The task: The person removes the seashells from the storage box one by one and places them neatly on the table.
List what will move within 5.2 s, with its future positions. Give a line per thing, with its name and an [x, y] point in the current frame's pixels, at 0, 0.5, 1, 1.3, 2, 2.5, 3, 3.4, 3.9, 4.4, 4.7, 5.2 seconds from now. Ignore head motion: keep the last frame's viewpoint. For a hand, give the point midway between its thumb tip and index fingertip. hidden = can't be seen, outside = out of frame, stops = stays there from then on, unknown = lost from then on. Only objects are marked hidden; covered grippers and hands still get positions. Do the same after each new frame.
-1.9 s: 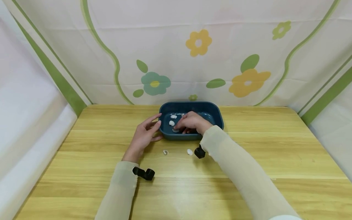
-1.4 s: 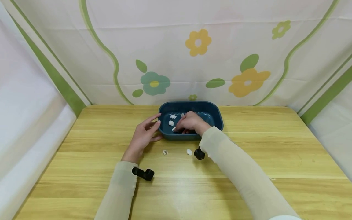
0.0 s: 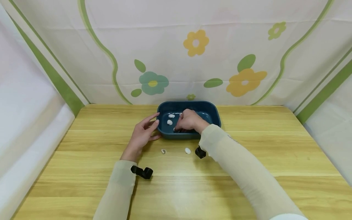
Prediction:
large white seashell: [175, 130] [175, 130] [176, 130] [177, 129] [180, 124] [180, 133] [177, 149] [170, 162] [165, 170] [164, 167] stops
right hand: [176, 130] [175, 129] [176, 129] [176, 128] [179, 124] [179, 133] [176, 149] [169, 163] [164, 172] [162, 168] stops

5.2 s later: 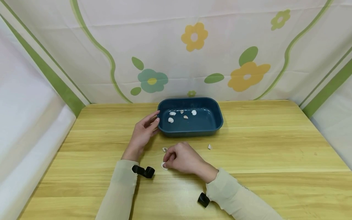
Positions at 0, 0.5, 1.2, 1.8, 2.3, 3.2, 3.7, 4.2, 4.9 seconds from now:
right hand: [163, 167] [164, 166] [173, 150] [186, 137] [185, 127] [193, 112] stops

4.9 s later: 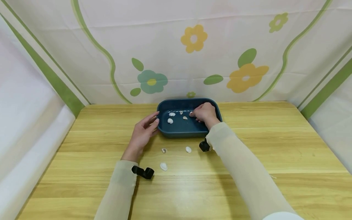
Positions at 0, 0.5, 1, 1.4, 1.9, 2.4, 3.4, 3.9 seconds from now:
white fan-shaped seashell: [192, 114] [192, 115] [192, 115] [191, 115] [191, 114] [191, 114] [190, 107] hidden
right hand: [191, 115] [191, 115] [192, 116] [192, 117] [191, 117] [191, 115] [189, 106] unknown

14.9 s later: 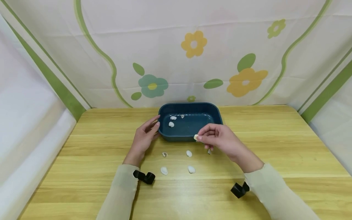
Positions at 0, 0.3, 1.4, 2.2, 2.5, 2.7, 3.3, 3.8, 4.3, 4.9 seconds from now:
small yellowish seashell: [196, 137] [202, 151] [213, 167] stops
right hand: [198, 138] [203, 152] [213, 168] [214, 165] [214, 166] [214, 166] [215, 166] [216, 165] [194, 135] [173, 124]

